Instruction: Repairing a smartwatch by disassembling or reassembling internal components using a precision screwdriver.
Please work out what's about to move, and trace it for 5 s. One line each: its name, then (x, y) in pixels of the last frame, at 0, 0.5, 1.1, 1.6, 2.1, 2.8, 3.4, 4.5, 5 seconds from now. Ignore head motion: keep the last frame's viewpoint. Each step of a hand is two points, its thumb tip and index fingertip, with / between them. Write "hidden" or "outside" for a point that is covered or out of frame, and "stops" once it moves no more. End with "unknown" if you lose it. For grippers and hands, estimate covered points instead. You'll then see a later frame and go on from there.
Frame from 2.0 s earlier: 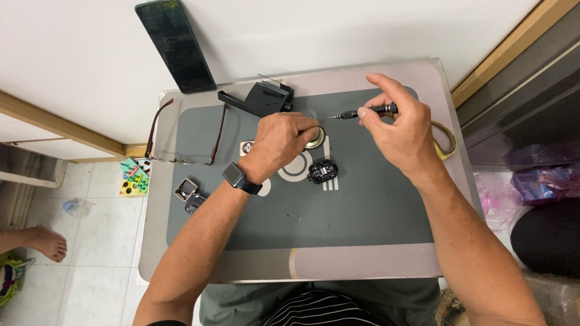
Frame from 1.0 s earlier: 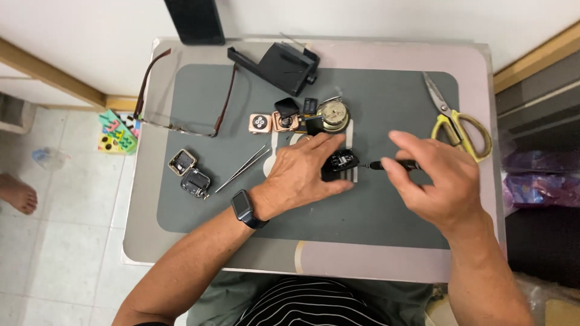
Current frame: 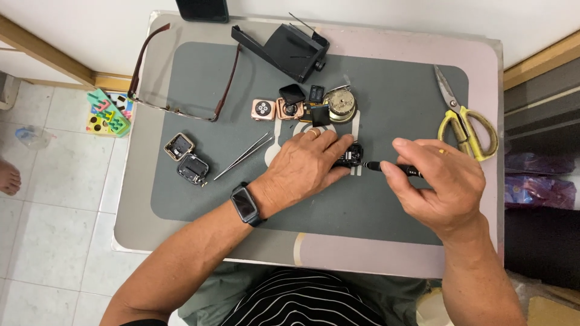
black precision screwdriver: (395, 168) (388, 168) (385, 169) (386, 167) (378, 170) (344, 149) hidden hidden hidden
opened black smartwatch body: (349, 156) (348, 156) (349, 158) (348, 158) (347, 157) (341, 149) (337, 150) (344, 150) (344, 148)
right hand: (386, 157)/(401, 144) (372, 158)/(379, 145) (370, 158)/(374, 144) (374, 158)/(375, 144) (359, 158)/(367, 153) (343, 152)/(373, 163) (341, 147)/(369, 161) (351, 158)/(332, 149) (362, 163)/(333, 146)

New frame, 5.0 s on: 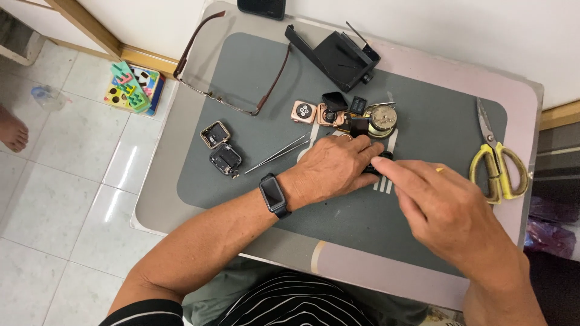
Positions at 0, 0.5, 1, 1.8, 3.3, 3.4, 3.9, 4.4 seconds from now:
black precision screwdriver: hidden (395, 170) (398, 174) (407, 185) hidden hidden (417, 180) (415, 179)
right hand: (403, 182)/(378, 161) (396, 169)/(391, 154) (396, 172)/(389, 153) (407, 166)/(388, 145) (406, 176)/(386, 155) (400, 177)/(382, 158) (405, 175)/(395, 144) (398, 165)/(397, 149)

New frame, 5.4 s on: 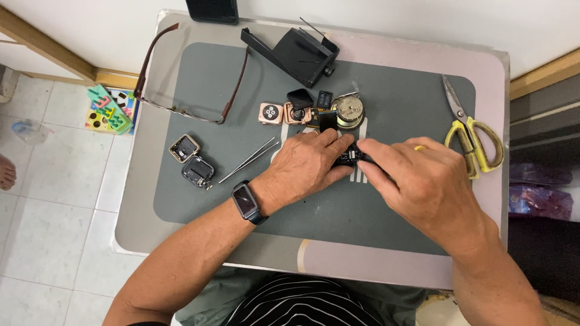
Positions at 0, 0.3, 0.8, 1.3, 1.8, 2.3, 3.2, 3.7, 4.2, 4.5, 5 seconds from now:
right hand: (364, 158)/(363, 147) (361, 157)/(362, 150) (370, 169)/(356, 145) (363, 163)/(362, 140) (370, 172)/(340, 151) (363, 159)/(371, 162) (359, 165)/(371, 171) (371, 169)/(370, 159) (363, 160)/(369, 152) (362, 166)/(357, 150) (373, 161)/(350, 139)

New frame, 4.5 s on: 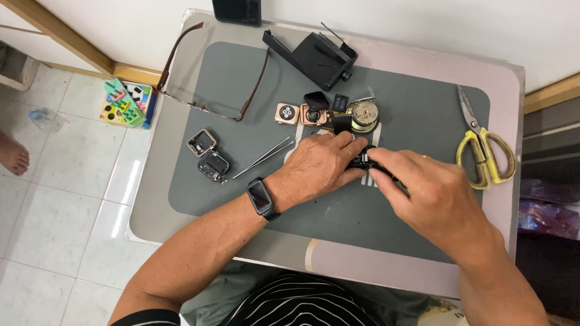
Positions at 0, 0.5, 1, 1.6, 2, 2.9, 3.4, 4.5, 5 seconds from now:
right hand: (376, 169)/(373, 153) (388, 165)/(367, 142) (374, 175)/(372, 146) (384, 181)/(367, 155) (375, 175)/(364, 162) (385, 180)/(358, 159) (374, 173)/(372, 154) (382, 176)/(373, 170) (373, 176)/(389, 182)

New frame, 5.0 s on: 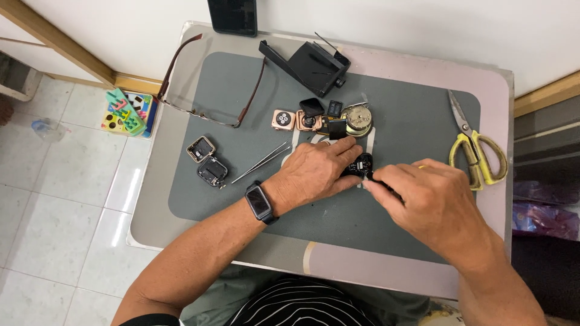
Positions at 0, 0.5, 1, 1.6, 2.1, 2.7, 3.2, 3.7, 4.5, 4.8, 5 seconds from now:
right hand: (367, 179)/(382, 184) (381, 177)/(364, 167) (370, 176)/(385, 187) (371, 177)/(386, 185) (375, 178)/(376, 178) (378, 178)/(365, 168) (371, 176)/(385, 182) (377, 177)/(366, 164) (371, 177)/(369, 165) (369, 177)/(384, 186) (381, 176)/(364, 165)

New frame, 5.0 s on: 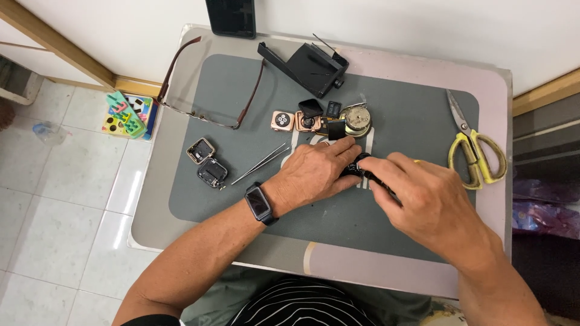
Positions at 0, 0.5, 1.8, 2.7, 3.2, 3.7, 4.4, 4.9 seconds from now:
right hand: (380, 176)/(363, 165) (369, 174)/(364, 165) (371, 172)/(369, 164) (366, 177)/(366, 165) (377, 174)/(363, 164) (369, 174)/(365, 161) (378, 174)/(355, 150) (371, 170)/(364, 152)

